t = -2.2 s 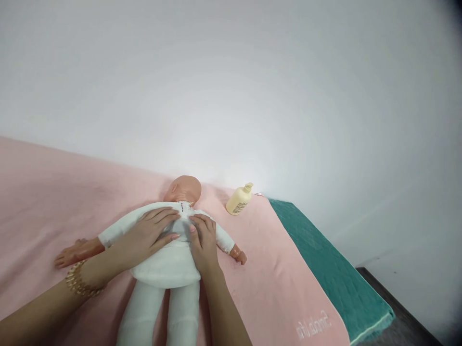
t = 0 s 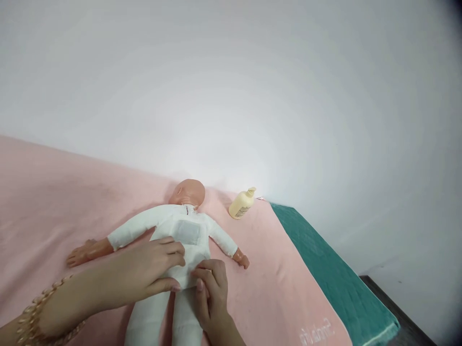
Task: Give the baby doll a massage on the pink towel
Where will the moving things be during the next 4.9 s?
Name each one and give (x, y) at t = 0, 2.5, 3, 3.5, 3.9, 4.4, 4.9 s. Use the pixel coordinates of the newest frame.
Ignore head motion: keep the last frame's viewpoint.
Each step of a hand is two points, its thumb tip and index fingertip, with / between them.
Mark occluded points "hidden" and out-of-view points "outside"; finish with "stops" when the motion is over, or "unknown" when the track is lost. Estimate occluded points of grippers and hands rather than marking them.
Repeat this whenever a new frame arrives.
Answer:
right hand: (201, 281)/(191, 279) (198, 271)/(187, 261) (198, 270)/(188, 261) (202, 261)/(195, 248) (196, 256)/(193, 236) (190, 241)/(189, 228) (192, 239)/(191, 226)

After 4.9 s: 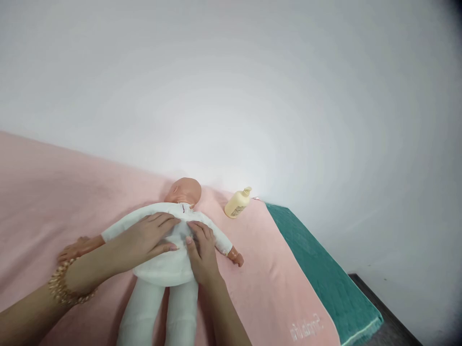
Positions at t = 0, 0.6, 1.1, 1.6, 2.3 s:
left hand: (178, 244)/(180, 224) (178, 239)/(179, 220) (177, 240)/(179, 220) (176, 237)/(178, 217) (180, 239)/(180, 215)
right hand: (187, 237)/(186, 224) (188, 231)/(185, 221) (187, 226)/(183, 220) (186, 225)/(183, 217) (194, 227)/(191, 217)

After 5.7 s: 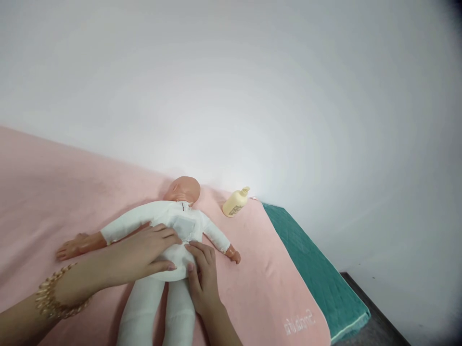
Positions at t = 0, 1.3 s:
right hand: (191, 262)/(184, 248) (191, 217)/(180, 220)

